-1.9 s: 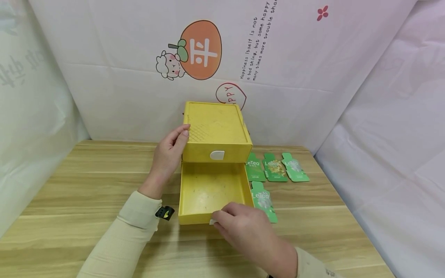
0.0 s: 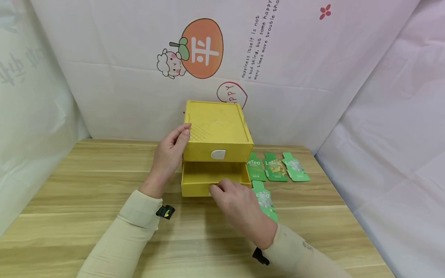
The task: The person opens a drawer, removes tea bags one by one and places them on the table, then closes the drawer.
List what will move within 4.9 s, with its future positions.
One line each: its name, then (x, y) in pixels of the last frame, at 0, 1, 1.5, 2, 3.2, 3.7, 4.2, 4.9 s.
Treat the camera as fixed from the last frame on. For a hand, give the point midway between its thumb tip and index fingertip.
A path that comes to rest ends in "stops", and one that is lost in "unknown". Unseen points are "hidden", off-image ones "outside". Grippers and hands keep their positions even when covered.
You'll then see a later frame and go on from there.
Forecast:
yellow plastic drawer: (211, 178) (205, 169) (206, 168) (206, 168) (210, 168) stops
yellow plastic drawer: hidden (209, 183) (209, 183) (209, 183) (206, 183) (207, 185) (209, 189) (211, 198)
right hand: (223, 191) (219, 169) (218, 168) (219, 168) (219, 186) (217, 188) (219, 196) (221, 213)

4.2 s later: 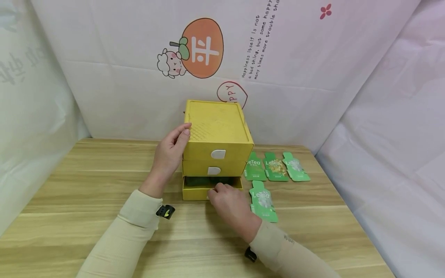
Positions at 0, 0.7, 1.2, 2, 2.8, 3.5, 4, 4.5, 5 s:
yellow plastic drawer: (209, 188) (211, 197) (212, 202) (213, 206) (213, 209) stops
right hand: (219, 196) (220, 213) (221, 223) (220, 232) (221, 238) (220, 241) (220, 241) (223, 208) (232, 197)

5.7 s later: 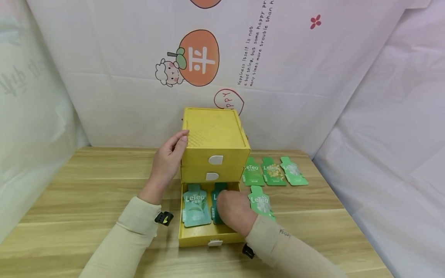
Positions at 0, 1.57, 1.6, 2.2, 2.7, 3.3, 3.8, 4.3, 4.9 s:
dark teal tea bag with white flower: (217, 204) (214, 204) (214, 204) (214, 204) (217, 204) (218, 204) (221, 204) (225, 204) (232, 205)
right hand: (231, 207) (226, 202) (225, 202) (226, 197) (226, 197) (227, 196) (228, 192) (230, 192) (236, 192)

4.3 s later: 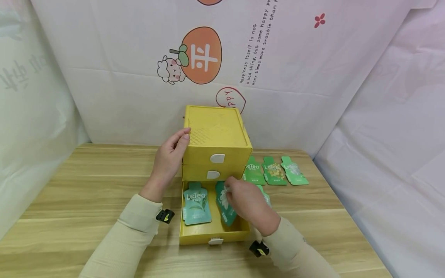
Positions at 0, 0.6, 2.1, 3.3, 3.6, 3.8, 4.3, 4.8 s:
dark teal tea bag with white flower: (227, 203) (234, 204) (270, 192) (286, 197) (285, 202) (284, 203) stops
right hand: (231, 191) (237, 191) (284, 184) (299, 195) (298, 200) (298, 203) (299, 209) (299, 208)

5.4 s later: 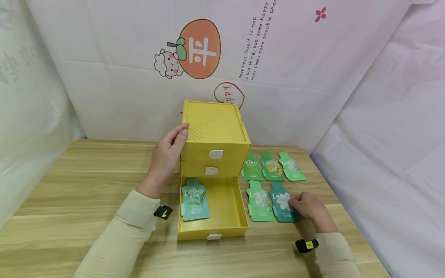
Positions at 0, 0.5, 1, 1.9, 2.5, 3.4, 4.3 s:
right hand: (297, 204) (297, 200) (291, 188) (266, 181) (245, 186) (220, 193) (213, 207)

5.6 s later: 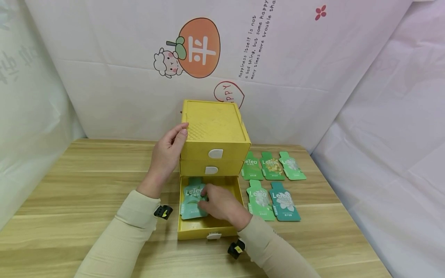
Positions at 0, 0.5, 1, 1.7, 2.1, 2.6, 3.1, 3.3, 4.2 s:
light turquoise tea bag: (194, 198) (194, 200) (195, 201) (207, 200) (215, 201) (225, 201) (236, 196) (241, 195) (272, 183)
right hand: (204, 200) (203, 200) (204, 198) (217, 196) (225, 194) (235, 191) (248, 187) (254, 187) (286, 179)

